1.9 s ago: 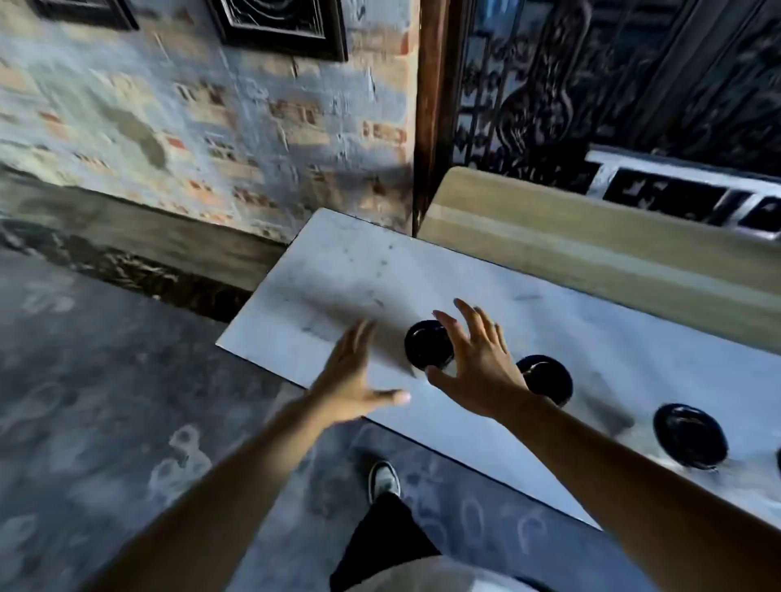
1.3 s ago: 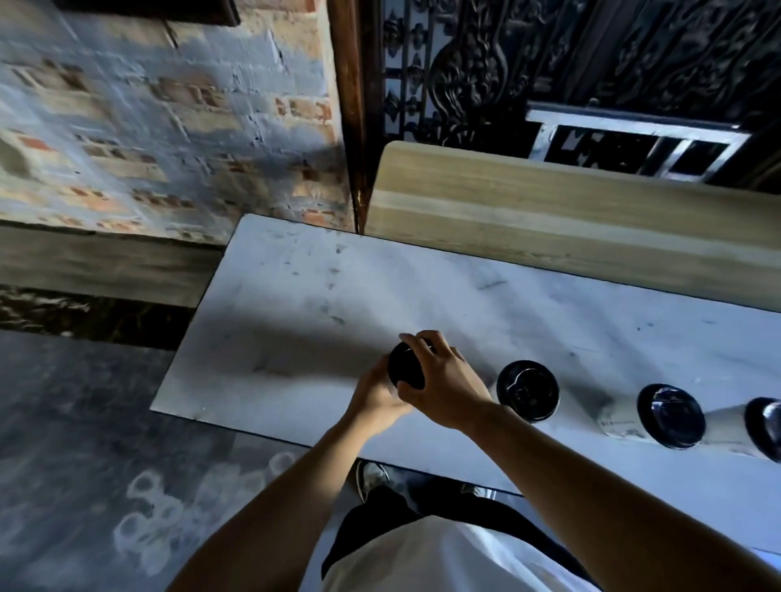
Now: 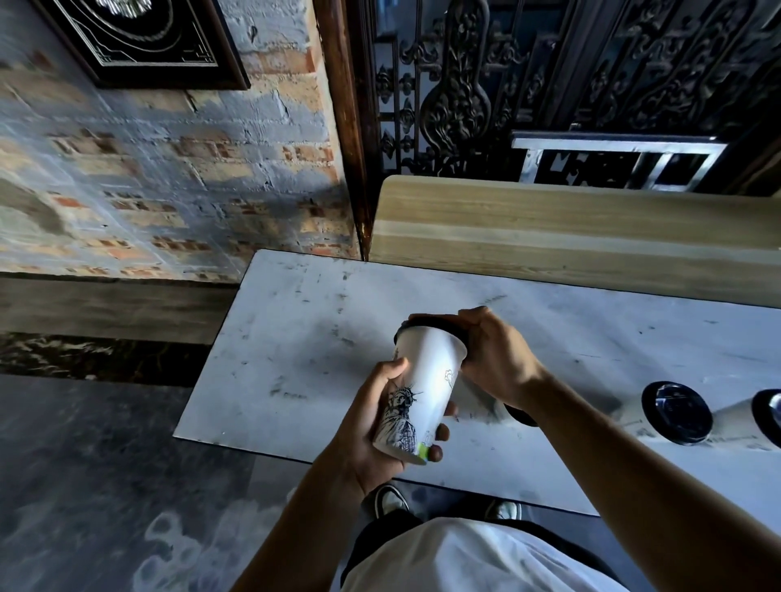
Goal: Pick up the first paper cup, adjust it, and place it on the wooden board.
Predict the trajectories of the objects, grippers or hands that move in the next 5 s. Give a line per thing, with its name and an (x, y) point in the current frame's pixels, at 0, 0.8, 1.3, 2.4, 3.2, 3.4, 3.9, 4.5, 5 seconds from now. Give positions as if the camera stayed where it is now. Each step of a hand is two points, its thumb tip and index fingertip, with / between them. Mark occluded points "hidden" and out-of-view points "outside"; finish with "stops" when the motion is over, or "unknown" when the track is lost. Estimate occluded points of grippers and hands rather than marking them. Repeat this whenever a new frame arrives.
white paper cup with black lid: (420, 391) (432, 389) (448, 398) (449, 393) (443, 379) (444, 376) (446, 383) (445, 381) (447, 371)
left hand: (415, 360)/(458, 388) (428, 359)/(470, 385) (437, 359)/(459, 390) (473, 373)/(458, 381) (427, 350)/(439, 363) (426, 351)/(440, 361) (412, 363)/(431, 332) (428, 361)/(444, 359) (412, 379)/(434, 349)
right hand: (457, 316)/(412, 321) (455, 314)/(424, 318) (458, 322)/(427, 317) (473, 302)/(438, 314) (458, 345)/(446, 347) (462, 344)/(449, 343) (458, 346)/(452, 338) (469, 338)/(445, 365) (467, 349)/(445, 340)

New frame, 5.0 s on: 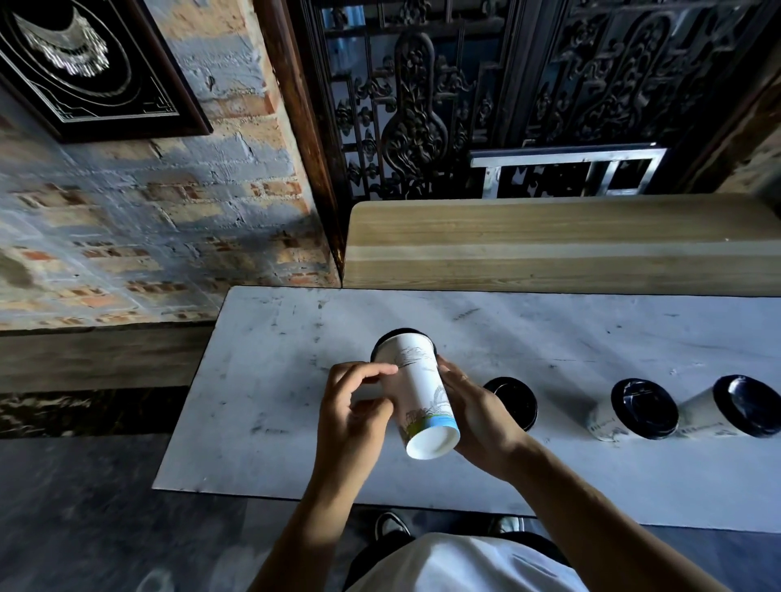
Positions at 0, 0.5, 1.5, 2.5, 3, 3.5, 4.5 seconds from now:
white paper cup with black lid: (416, 393) (419, 389) (408, 383) (408, 389) (412, 384) (410, 378) (406, 371)
left hand: (380, 405)/(398, 374) (378, 408)/(409, 379) (376, 386)/(378, 372) (369, 406)/(386, 382) (394, 387)/(383, 382) (372, 396)/(386, 373) (384, 398)/(381, 376)
right hand: (435, 368)/(414, 362) (442, 355)/(419, 344) (438, 378)/(427, 347) (438, 393)/(427, 344) (439, 386)/(416, 372) (438, 390)/(424, 340) (429, 385)/(409, 382)

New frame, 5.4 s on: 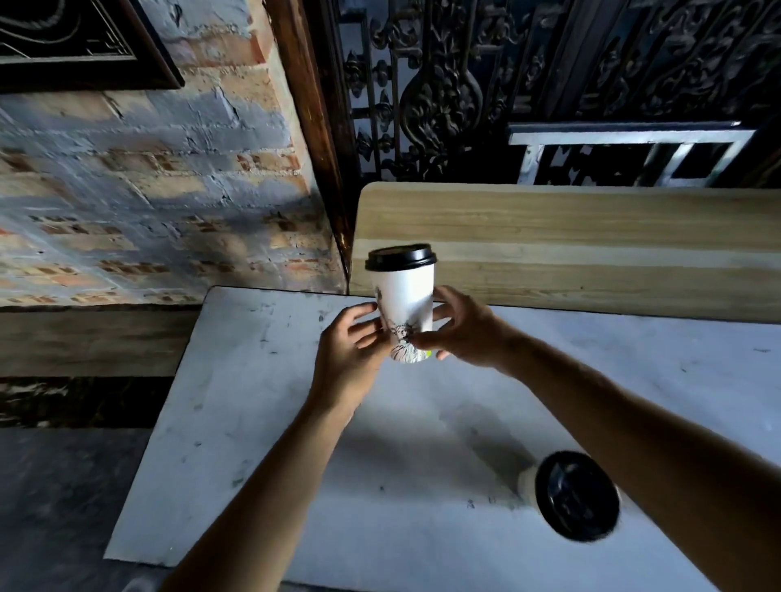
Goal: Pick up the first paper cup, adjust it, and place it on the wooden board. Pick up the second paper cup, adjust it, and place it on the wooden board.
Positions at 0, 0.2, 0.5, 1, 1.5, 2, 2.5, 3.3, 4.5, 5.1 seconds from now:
white paper cup with black lid: (405, 302) (395, 265) (381, 232) (376, 222) stops
white paper cup with black lid: (566, 493) (566, 493) (566, 493) (566, 493) (566, 493) (566, 493) (566, 493) (696, 545) (689, 488) (640, 471)
left hand: (391, 334)/(377, 309) (392, 294)/(379, 275) (379, 264)/(365, 241) (375, 254)/(358, 230) (364, 271)/(342, 246) (428, 334)/(411, 301) (529, 535)/(509, 438) (728, 581)/(658, 524) (760, 536)/(660, 474) (607, 424)/(635, 448)
right hand: (411, 339)/(415, 299) (403, 299)/(405, 264) (385, 264)/(387, 228) (383, 251)/(382, 216) (406, 264)/(412, 230) (455, 307)/(468, 269) (558, 505)/(559, 428) (729, 497)/(649, 462) (711, 361)/(632, 382) (681, 440)/(617, 408)

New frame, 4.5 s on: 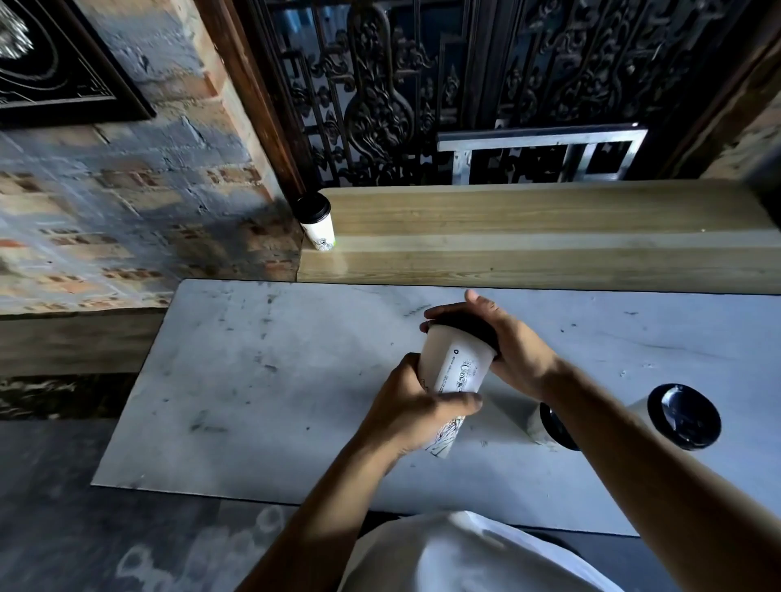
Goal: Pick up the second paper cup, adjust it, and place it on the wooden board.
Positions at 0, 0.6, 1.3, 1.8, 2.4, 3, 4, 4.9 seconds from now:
white paper cup with black lid: (454, 378) (436, 375) (436, 395) (436, 392) (432, 382) (431, 372) stops
left hand: (480, 399)/(452, 376) (409, 341)/(441, 362) (403, 357)/(408, 336) (395, 361)/(429, 355) (399, 364)/(408, 355) (388, 365)/(418, 357) (398, 373)/(411, 351) (409, 365)/(407, 359)
right hand: (467, 293)/(431, 314) (458, 350)/(430, 335) (456, 366)/(433, 352) (455, 356)/(441, 352) (463, 357)/(444, 342) (467, 368)/(452, 329) (466, 359)/(454, 322) (454, 370)/(450, 331)

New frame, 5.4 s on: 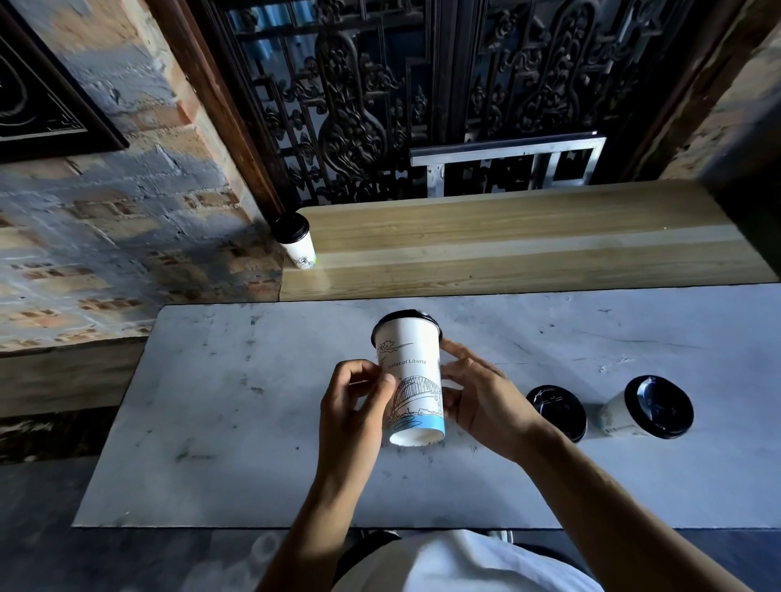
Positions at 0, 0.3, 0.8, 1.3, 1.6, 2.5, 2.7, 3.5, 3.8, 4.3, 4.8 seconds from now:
white paper cup with black lid: (411, 378) (409, 377) (414, 375) (411, 378) (410, 377) (410, 365) (408, 363) (365, 253) (361, 236) stops
left hand: (387, 378)/(381, 377) (385, 379)/(379, 379) (379, 383)/(383, 372) (372, 391)/(398, 369) (383, 379)/(390, 372) (379, 388)/(382, 366) (388, 387)/(380, 367) (366, 278)/(355, 258) (358, 265)/(348, 245) (357, 262)/(349, 241) (358, 271)/(334, 249)
right hand: (438, 368)/(424, 344) (438, 381)/(428, 343) (439, 357)/(415, 349) (445, 384)/(428, 342) (440, 389)/(423, 349) (434, 375)/(410, 363) (430, 369)/(412, 353) (367, 280)/(376, 255) (363, 262)/(373, 232) (367, 260)/(374, 231) (382, 278)/(394, 244)

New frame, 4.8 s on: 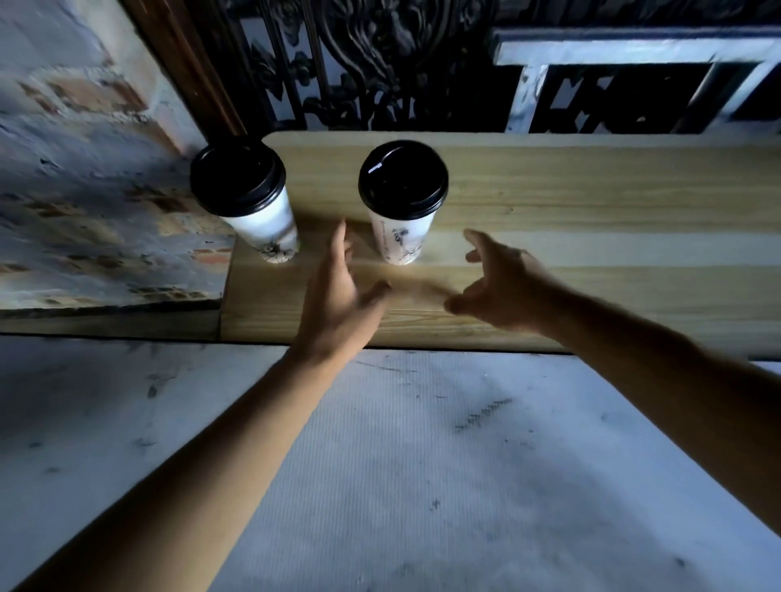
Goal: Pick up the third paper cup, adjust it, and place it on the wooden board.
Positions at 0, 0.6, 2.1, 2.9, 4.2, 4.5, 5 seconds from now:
left hand: (393, 287)/(338, 228) outside/(650, 517) outside unknown
right hand: (442, 304)/(464, 228) outside unknown

